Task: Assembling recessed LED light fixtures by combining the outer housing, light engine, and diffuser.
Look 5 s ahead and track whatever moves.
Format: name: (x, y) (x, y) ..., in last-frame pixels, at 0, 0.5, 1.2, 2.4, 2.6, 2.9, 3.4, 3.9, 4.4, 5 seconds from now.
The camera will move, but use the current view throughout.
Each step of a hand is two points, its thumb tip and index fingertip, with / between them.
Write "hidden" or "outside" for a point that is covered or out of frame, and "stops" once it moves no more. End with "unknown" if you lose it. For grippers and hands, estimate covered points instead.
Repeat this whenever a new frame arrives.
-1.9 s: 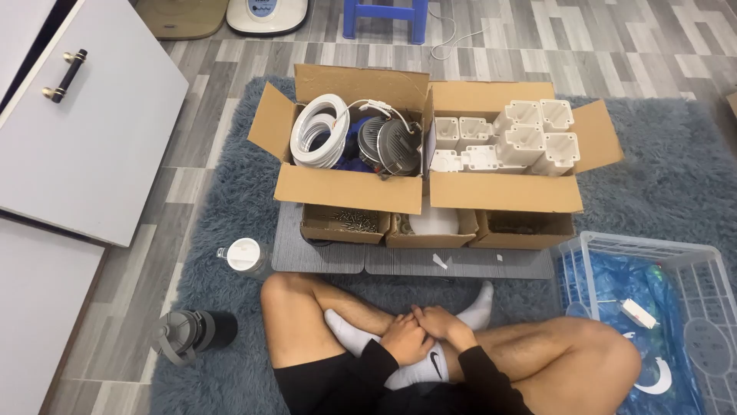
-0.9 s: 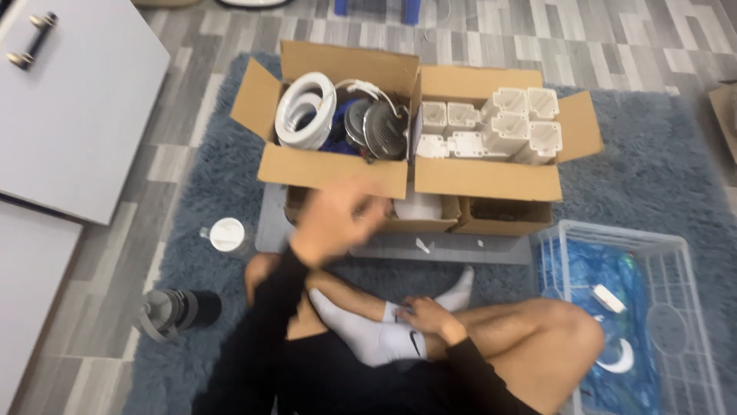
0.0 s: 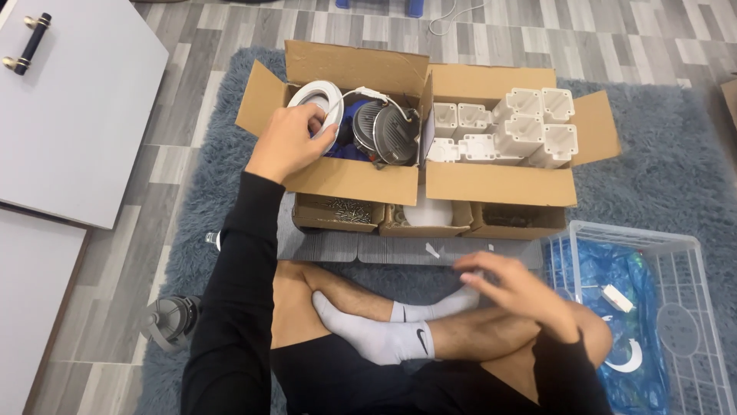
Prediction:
white ring housing: (314, 113) (266, 101) (387, 198) (459, 193) (454, 194) stops
frosted diffuser disc: (427, 213) (427, 213) hidden (551, 221) (511, 201) (460, 196) (447, 201) stops
left hand: (328, 131)/(320, 128) (217, 106)/(210, 75) (346, 217)/(359, 196) (452, 238)/(429, 177) (449, 233)/(416, 178) (453, 236)/(419, 184) (444, 239)/(416, 187) (439, 209)/(422, 167) (399, 164)/(397, 109) (391, 138)/(385, 118)
right hand: (466, 281)/(454, 266) (471, 223)/(467, 201) (399, 216)/(413, 220) (578, 236)/(602, 212) (535, 209)/(552, 185) (486, 198)/(494, 175) (470, 202)/(480, 183) (451, 219)/(458, 195) (454, 222)/(465, 195) (462, 221)/(471, 195)

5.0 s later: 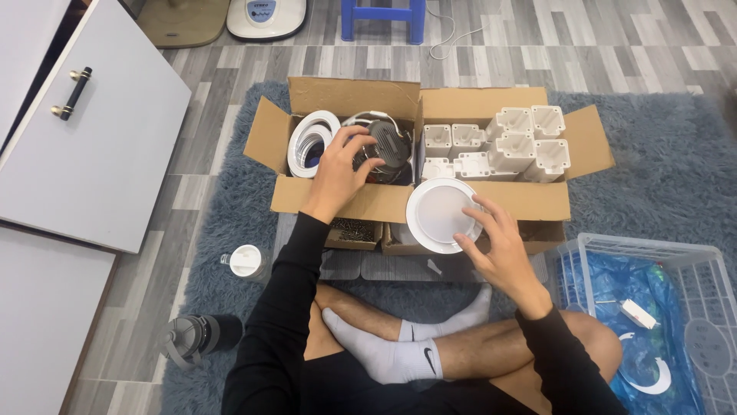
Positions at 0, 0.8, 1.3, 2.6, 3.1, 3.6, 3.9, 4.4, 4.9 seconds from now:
grey finned LED light engine: (387, 145) (449, 204) (468, 219) (449, 209) stops
left hand: (382, 160)/(375, 142) (421, 225)/(425, 204) (445, 231)/(446, 206) (435, 220)/(434, 189) (436, 220)/(433, 190) (455, 244)/(450, 193) (454, 245)/(449, 196) (459, 242)/(447, 199) (456, 241)/(452, 185)
right hand: (455, 237)/(464, 211) (503, 240)/(510, 190) (487, 226)/(499, 199) (466, 216)/(474, 199) stops

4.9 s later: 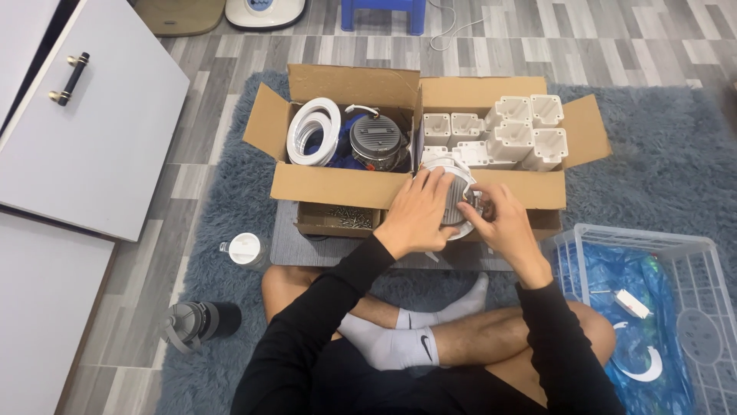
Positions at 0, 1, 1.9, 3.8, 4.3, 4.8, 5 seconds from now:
white ring housing: (447, 202) (456, 284) (434, 301) (638, 271) (643, 277) (634, 270) (634, 270)
grey finned LED light engine: (449, 199) (441, 289) (424, 306) hidden hidden hidden hidden
left hand: (455, 230)/(451, 174) (445, 337)/(448, 254) (437, 351)/(431, 272) unknown
right hand: (460, 207)/(472, 189) (449, 341)/(458, 244) (438, 362)/(430, 266) (659, 289)/(666, 289) (644, 283)/(679, 292) (599, 279)/(609, 276) (576, 278)/(584, 279)

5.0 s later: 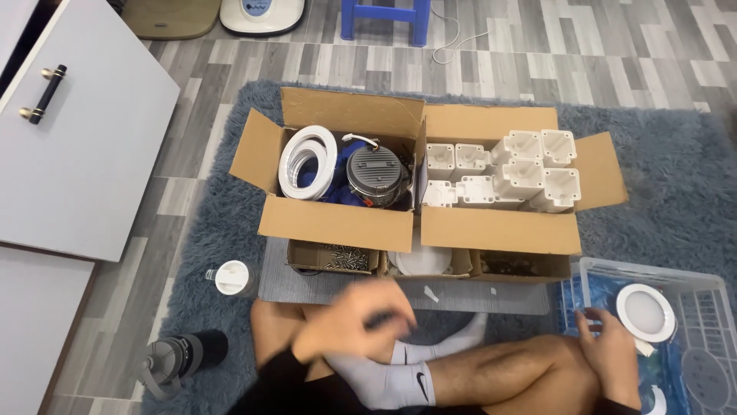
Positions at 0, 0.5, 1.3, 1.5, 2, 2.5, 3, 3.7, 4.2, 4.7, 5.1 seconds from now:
white ring housing: (307, 163) (302, 154) (312, 173) (348, 218) (381, 231) (425, 255) (436, 252) (438, 251) (437, 248) (434, 244) (431, 246)
frosted diffuser disc: (419, 259) (419, 259) hidden hidden hidden (519, 242) (444, 248) (438, 249) (437, 247) (435, 243) (432, 245)
left hand: (395, 330)/(407, 320) (341, 178)/(323, 146) (318, 211)/(311, 193) (336, 249)/(336, 234) (367, 265)/(348, 226) (411, 291)/(393, 237) (435, 297)/(404, 245) (433, 294)/(405, 246) (416, 285)/(394, 235) (358, 187)/(340, 138) (384, 190)/(359, 139)
right hand: (579, 316)/(588, 316) (552, 321)/(558, 312) (396, 271)/(409, 266) (385, 267)/(400, 271) (434, 272)/(419, 264) (539, 261)/(566, 228) (469, 249)/(472, 224) (454, 250)/(462, 227) (433, 270)/(435, 245) (436, 273)/(444, 246) (438, 276)/(447, 248)

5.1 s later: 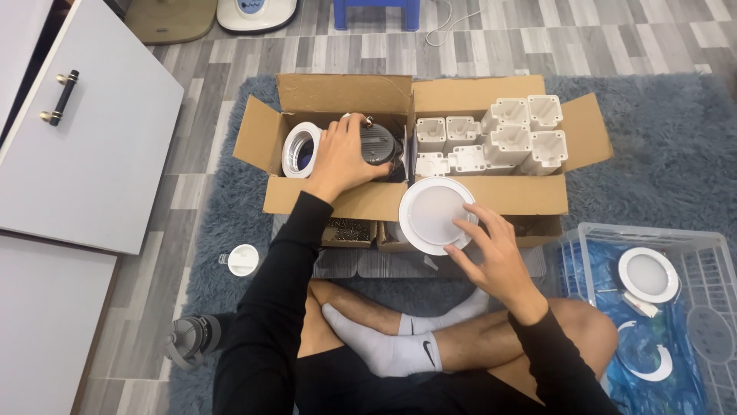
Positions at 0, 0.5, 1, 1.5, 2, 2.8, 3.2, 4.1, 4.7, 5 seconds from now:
grey finned LED light engine: (371, 144) (370, 208) (434, 270) (455, 252) (451, 211) (446, 209) (445, 217) stops
left hand: (390, 168)/(364, 120) (391, 244)/(338, 186) (408, 293)/(375, 219) (426, 276)/(418, 235) (428, 218)/(429, 189) (421, 211)/(425, 191) (420, 216)/(427, 200) (418, 217)/(426, 200) (433, 230)/(444, 190) (445, 250)/(459, 199)
right hand: (446, 247)/(454, 220) (426, 281)/(440, 233) (456, 296)/(465, 266) (485, 258)/(479, 234) (467, 214)/(472, 189) (465, 213)/(466, 194) (465, 224)/(468, 204) (463, 219)/(467, 200) (460, 224)/(465, 201) (457, 224)/(462, 202)

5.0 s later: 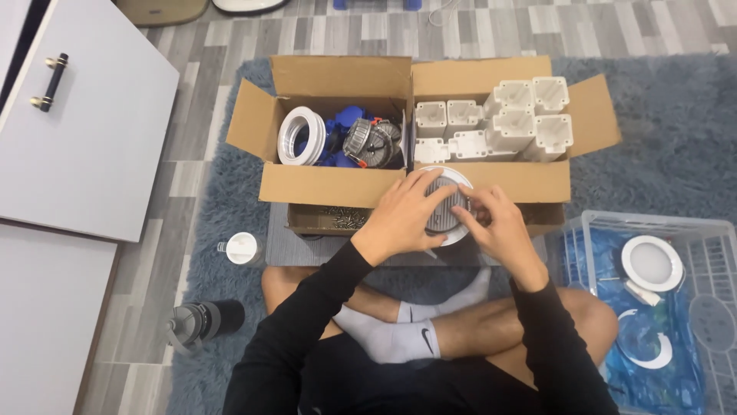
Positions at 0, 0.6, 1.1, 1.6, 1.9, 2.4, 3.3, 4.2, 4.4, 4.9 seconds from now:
white ring housing: (441, 205) (458, 251) (448, 291) (429, 305) (455, 319) (621, 282) (602, 260) (567, 256) stops
frosted diffuser disc: hidden hidden hidden hidden (458, 319) (621, 282) (602, 260) (567, 256) stops
grey finned LED light engine: (442, 206) (444, 249) (437, 292) (426, 307) (438, 319) hidden hidden hidden hidden hidden
white ring housing: (301, 136) (301, 136) (301, 136) (301, 136) (301, 136) (301, 136) (301, 136) (303, 130) (306, 136) (293, 122)
left hand: (441, 239)/(455, 187) (455, 291)/(458, 219) (441, 338)/(447, 261) (434, 350)/(429, 278) (441, 358)/(444, 288) (447, 343)/(457, 308) (403, 319)/(409, 301) (315, 148)/(307, 122) (318, 151)/(309, 128) (300, 143)/(268, 110)
right hand: (454, 214)/(459, 191) (475, 290)/(499, 210) (447, 344)/(457, 241) (436, 364)/(436, 251) (491, 298)/(468, 266) (659, 288)/(649, 280) (625, 264)/(627, 277) (498, 278)/(495, 262) (434, 256)/(432, 234) (387, 220)/(403, 226)

